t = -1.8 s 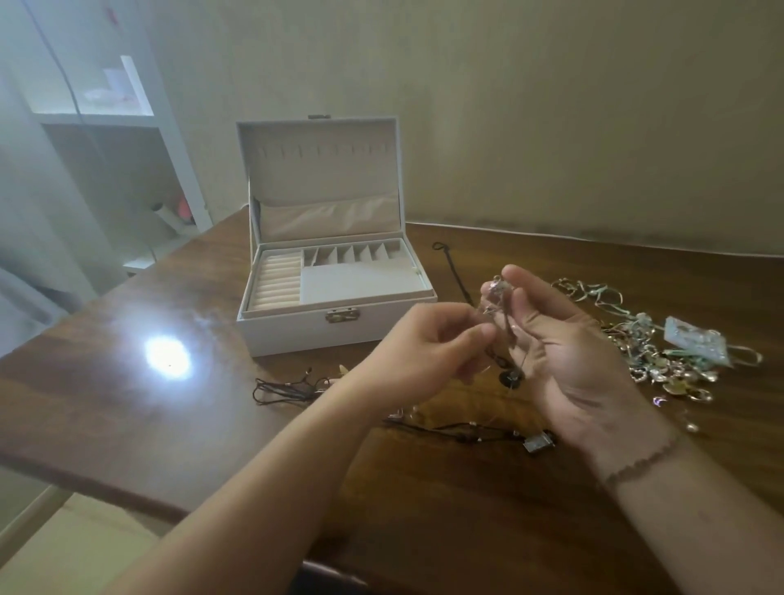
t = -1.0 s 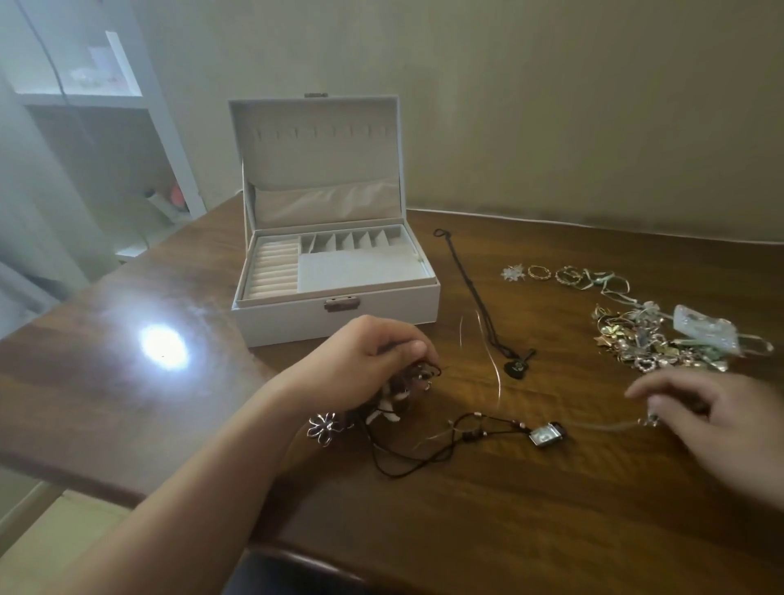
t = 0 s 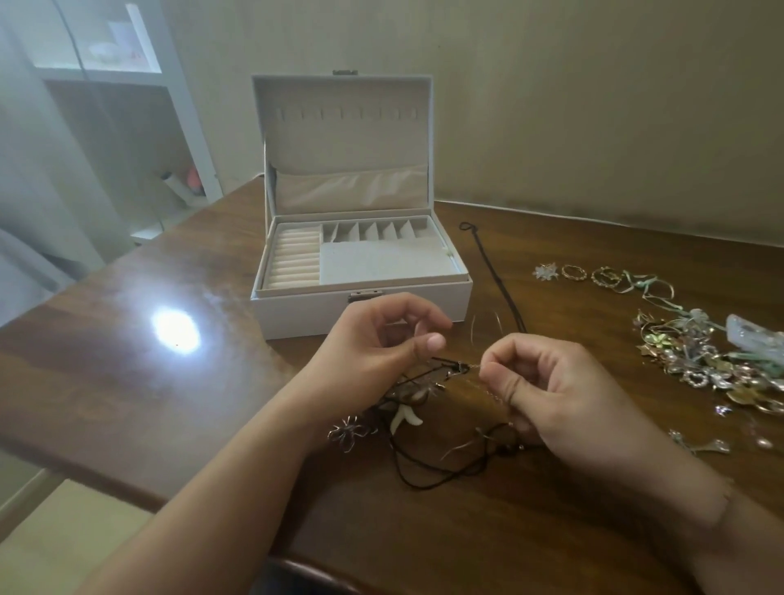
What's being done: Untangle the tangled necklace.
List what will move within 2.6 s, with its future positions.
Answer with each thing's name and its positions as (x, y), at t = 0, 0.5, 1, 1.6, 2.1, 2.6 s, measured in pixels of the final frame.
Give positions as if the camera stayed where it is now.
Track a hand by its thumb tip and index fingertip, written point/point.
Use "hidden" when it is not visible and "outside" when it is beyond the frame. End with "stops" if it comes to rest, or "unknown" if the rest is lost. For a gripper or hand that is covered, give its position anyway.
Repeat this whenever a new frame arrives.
tangled bunch of necklaces: (416, 399) (450, 406) (448, 412) (452, 410) (444, 407) (381, 387)
left hand: (451, 341)/(454, 329) (473, 370)/(462, 359) (463, 365)/(476, 365) (465, 361)/(470, 353) (442, 326)/(446, 334) (357, 261)/(367, 277)
right hand: (476, 365)/(475, 385) (492, 349)/(477, 366) (483, 358)/(481, 365) (478, 368)/(474, 377) (498, 354)/(497, 335) (515, 384)/(484, 373)

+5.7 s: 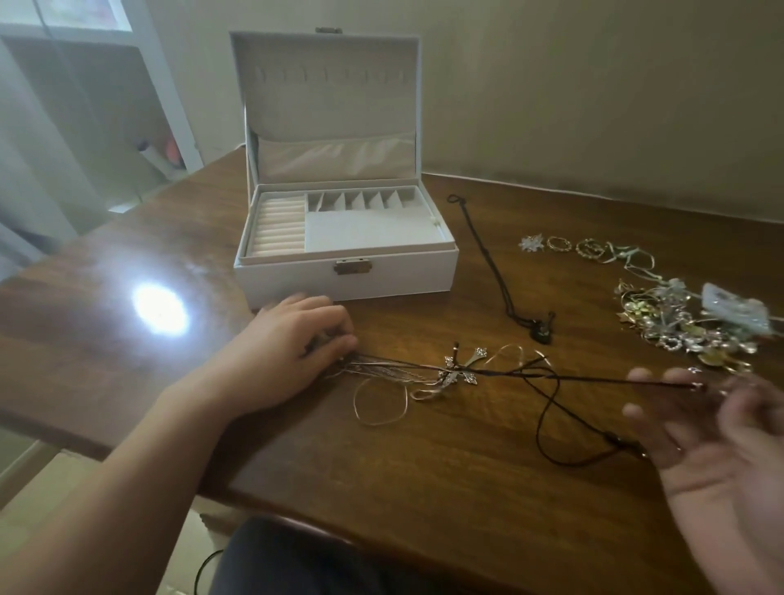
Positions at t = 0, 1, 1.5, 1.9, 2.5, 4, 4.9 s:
tangled bunch of necklaces: hidden hidden (352, 411) (359, 399) (376, 371) (410, 375) (465, 357)
silver cross necklace: (461, 369) (461, 369) (460, 377) (588, 249) hidden hidden hidden

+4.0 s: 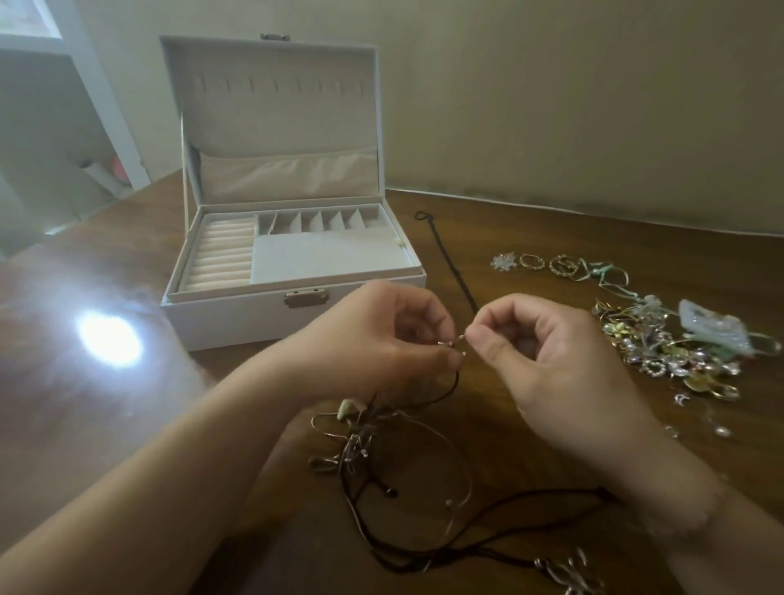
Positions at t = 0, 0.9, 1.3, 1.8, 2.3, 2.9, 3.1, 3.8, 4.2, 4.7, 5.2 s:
tangled bunch of necklaces: (374, 429) (436, 409) (436, 399) (431, 400) (432, 405) (433, 410) (438, 410) (453, 411) (451, 414) (451, 418) (455, 421)
left hand: (466, 360)/(455, 349) (482, 337)/(488, 356) (469, 326)/(479, 342) (477, 338)/(484, 340) (472, 330)/(476, 334) (486, 323)/(495, 337) (484, 321)/(490, 328) (489, 331)/(491, 322) (485, 332)/(492, 325) (480, 338)/(485, 330) (480, 343)/(486, 334)
right hand: (462, 328)/(465, 344) (524, 288)/(521, 303) (527, 316)/(514, 319) (490, 329)/(479, 326) (516, 301)/(501, 311) (496, 315)/(485, 321) (497, 316)/(484, 320) (485, 324)/(483, 341) (492, 320)/(473, 347) (487, 333)/(473, 351) (488, 334)/(473, 355)

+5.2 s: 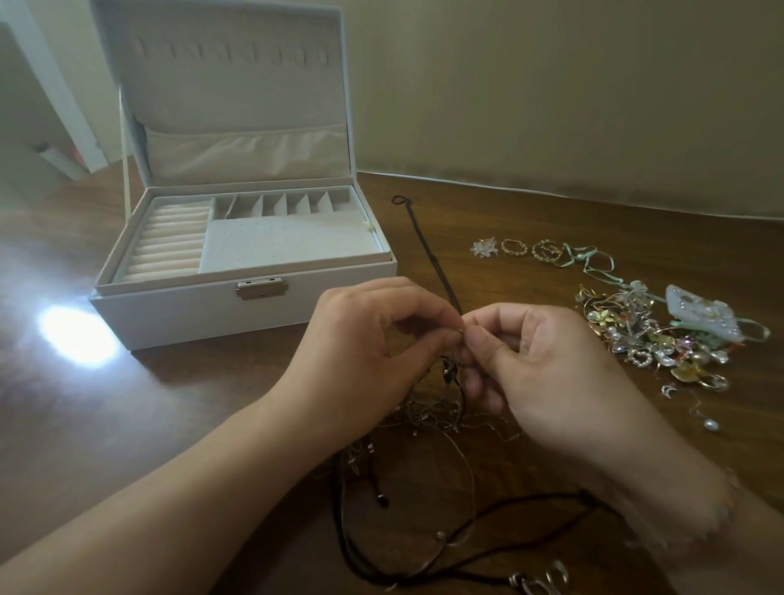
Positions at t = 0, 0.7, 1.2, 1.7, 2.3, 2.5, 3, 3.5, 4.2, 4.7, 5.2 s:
tangled bunch of necklaces: (423, 423) (425, 425) (424, 425) (428, 420) (429, 420) (426, 416) (409, 408) (406, 397) (401, 410) (394, 404) (396, 400)
left hand: (451, 336)/(458, 326) (458, 339)/(460, 322) (451, 347)/(457, 347) (453, 346)/(458, 345) (461, 345)/(467, 355) (450, 331)/(461, 343) (442, 297)/(453, 313) (419, 285)/(426, 289) (410, 338)/(398, 350) (372, 310)/(343, 341) (337, 305)/(301, 325)
right hand: (460, 326)/(443, 349) (460, 326)/(446, 348) (458, 332)/(445, 344) (459, 329)/(441, 340) (472, 314)/(454, 331) (474, 316)/(454, 335) (446, 366)/(425, 323) (475, 306)/(470, 342) (434, 390)/(446, 393) (549, 312)/(554, 343) (557, 337)/(565, 356)

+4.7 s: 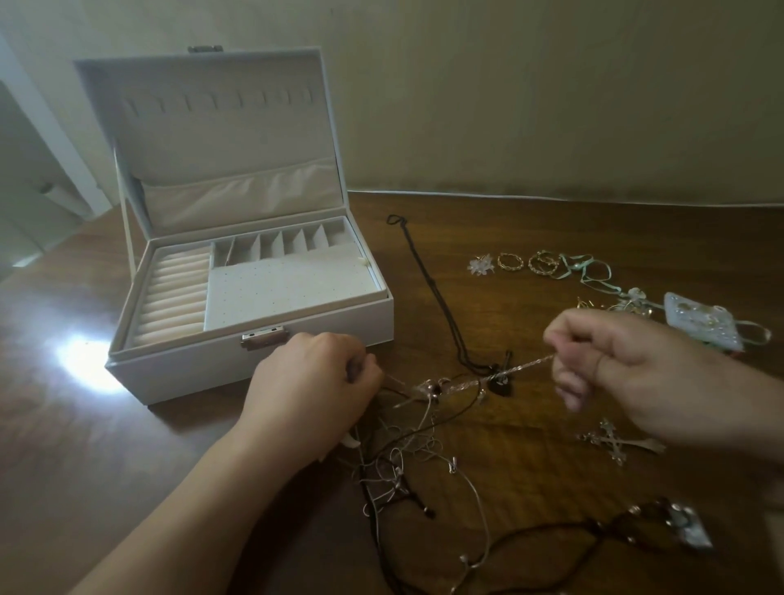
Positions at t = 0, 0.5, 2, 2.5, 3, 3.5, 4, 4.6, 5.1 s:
tangled bunch of necklaces: (398, 448) (401, 441) (396, 438) (391, 446) (381, 448) stops
silver cross necklace: (616, 442) (616, 442) (679, 441) (677, 430) (645, 421) (594, 427) (576, 419) (569, 398) (583, 247)
left hand: (372, 347)/(347, 380) (338, 346)/(305, 369) (406, 365)/(414, 363) (369, 361)/(354, 387) (327, 378)/(292, 398) (375, 359)/(334, 335) (428, 373)/(429, 361) (537, 317)/(537, 308) (546, 280)/(576, 291)
right hand: (543, 346)/(549, 377) (555, 364)/(563, 383) (564, 346)/(581, 383) (633, 338)/(661, 378) (653, 261)/(624, 272) (517, 352)/(495, 337) (566, 431)/(581, 423) (596, 403)/(570, 409) (603, 135)/(618, 150)

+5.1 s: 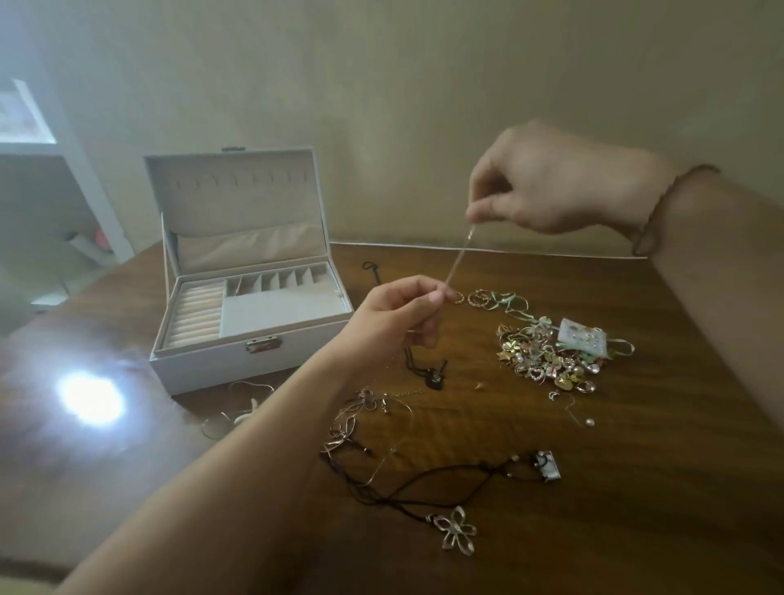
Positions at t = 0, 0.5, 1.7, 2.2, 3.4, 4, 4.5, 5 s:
tangled bunch of necklaces: (355, 427) (355, 427) (355, 427) (355, 427) (355, 427) (355, 427) (341, 426) (321, 426)
silver cross necklace: (451, 276) hidden (430, 267) (465, 226) (433, 366) (433, 336) stops
small rings and snowflake charm: (481, 299) (481, 299) (481, 299) (481, 299) (442, 296) (468, 306) (501, 318) (501, 318)

